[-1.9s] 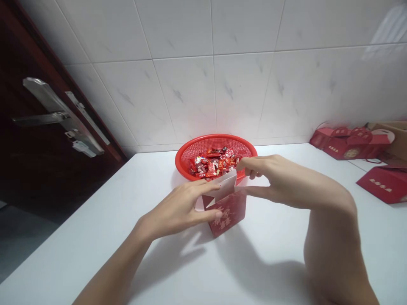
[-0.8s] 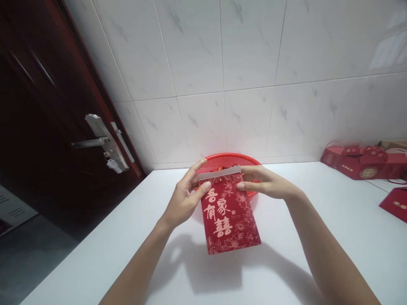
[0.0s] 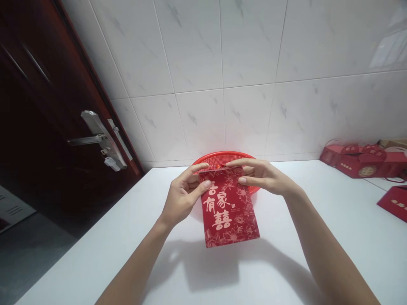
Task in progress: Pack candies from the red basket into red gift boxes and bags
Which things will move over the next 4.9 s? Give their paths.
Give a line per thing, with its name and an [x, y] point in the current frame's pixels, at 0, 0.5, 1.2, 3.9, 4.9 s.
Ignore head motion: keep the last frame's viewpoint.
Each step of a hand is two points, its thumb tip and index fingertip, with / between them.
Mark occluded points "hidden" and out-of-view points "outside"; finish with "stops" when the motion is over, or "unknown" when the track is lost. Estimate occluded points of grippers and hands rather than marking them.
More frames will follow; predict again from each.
red gift bag with floral print: [228, 208] [229, 208] [231, 205] [234, 214] [239, 214]
left hand: [213, 182]/[211, 167] [213, 182]/[212, 176] [214, 182]/[217, 177] [222, 188]/[224, 191] [227, 202]/[228, 208]
right hand: [239, 181]/[225, 165] [238, 172]/[225, 170] [236, 174]/[234, 179] [296, 163]/[288, 147] [244, 197]/[243, 198]

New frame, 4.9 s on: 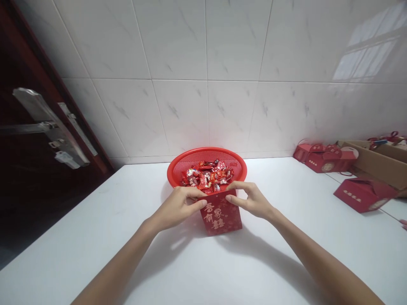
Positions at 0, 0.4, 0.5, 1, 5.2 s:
red gift bag with floral print: [220, 213] [221, 216] [222, 217] [233, 224] hidden
left hand: [208, 201]/[210, 207] [211, 201]/[211, 209] [212, 204]/[211, 211] [217, 209]/[221, 208] [92, 266]/[93, 253]
right hand: [226, 196]/[225, 196] [228, 202]/[225, 201] [231, 202]/[225, 202] [247, 203]/[243, 210] [213, 295]/[202, 248]

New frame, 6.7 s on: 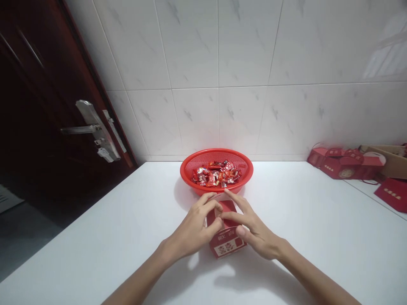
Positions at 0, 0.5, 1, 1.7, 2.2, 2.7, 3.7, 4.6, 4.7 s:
red gift box with cream interior: [225, 230] [224, 225] [220, 224] [220, 217] stops
left hand: [218, 217]/[223, 216] [195, 219]/[213, 199] [204, 210]/[215, 206] [206, 172]/[213, 174] [208, 174]/[216, 174] [217, 179]/[218, 178] [213, 175]/[216, 165] [217, 177]/[212, 174] [218, 173]/[213, 172]
right hand: [234, 228]/[218, 219] [244, 214]/[245, 208] [243, 217]/[234, 209] [231, 210]/[236, 223] [232, 211]/[237, 223] [233, 211]/[236, 223] stops

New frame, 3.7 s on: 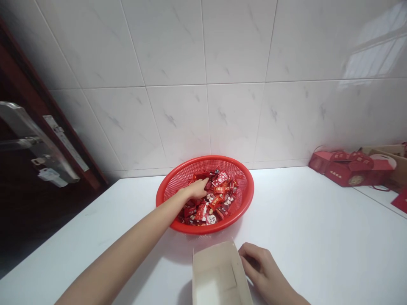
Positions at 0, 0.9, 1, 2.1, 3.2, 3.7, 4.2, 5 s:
dark red candy packet: hidden [211, 190] [210, 186] [251, 246] [248, 247] stops
left hand: [206, 193]/[209, 178] [210, 197]/[205, 194] [212, 193]/[205, 192] unknown
right hand: [235, 256]/[241, 272] [234, 254]/[238, 269] [234, 254]/[237, 269] [244, 242]/[251, 249] [241, 244]/[248, 250] [244, 244]/[247, 248] [243, 246]/[247, 250] [240, 245]/[246, 251]

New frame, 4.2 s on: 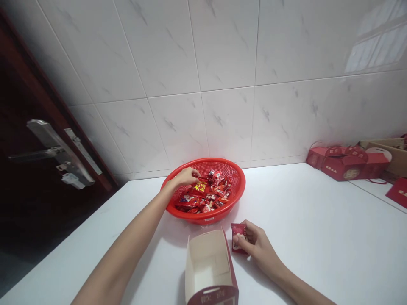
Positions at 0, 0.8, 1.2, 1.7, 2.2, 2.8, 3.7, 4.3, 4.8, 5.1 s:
left hand: [198, 182]/[201, 181] [211, 194]/[209, 191] [207, 199]/[213, 193] [209, 204]/[219, 192] [208, 195]/[219, 189] [209, 199]/[211, 186] [217, 188]/[225, 183] [222, 189]/[226, 192] [219, 196]/[221, 191] [223, 185]/[227, 184]

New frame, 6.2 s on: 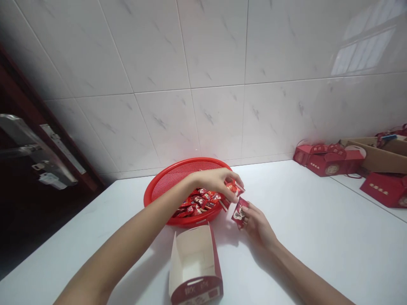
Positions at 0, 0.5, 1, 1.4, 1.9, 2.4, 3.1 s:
red gift box with cream interior: [195, 265] [195, 265] [195, 265] [195, 265] [195, 265] [195, 303] [195, 280]
dark red candy packet: [240, 213] [244, 220] [238, 221] [203, 237] [205, 269] [212, 297] [209, 269]
bright red wrapped candy: [233, 189] [240, 208] [222, 211] [184, 241] [184, 280] [187, 291] [187, 291]
left hand: [237, 201]/[243, 191] [242, 223]/[247, 197] [238, 222]/[242, 209] [199, 250]/[191, 239] [195, 291]/[195, 275] [197, 283]/[199, 273] [203, 217]/[213, 205]
right hand: [240, 206]/[236, 205] [242, 210]/[237, 204] [239, 218]/[230, 204] [198, 248]/[196, 242] [213, 265]/[211, 271] outside [197, 300]/[190, 298]

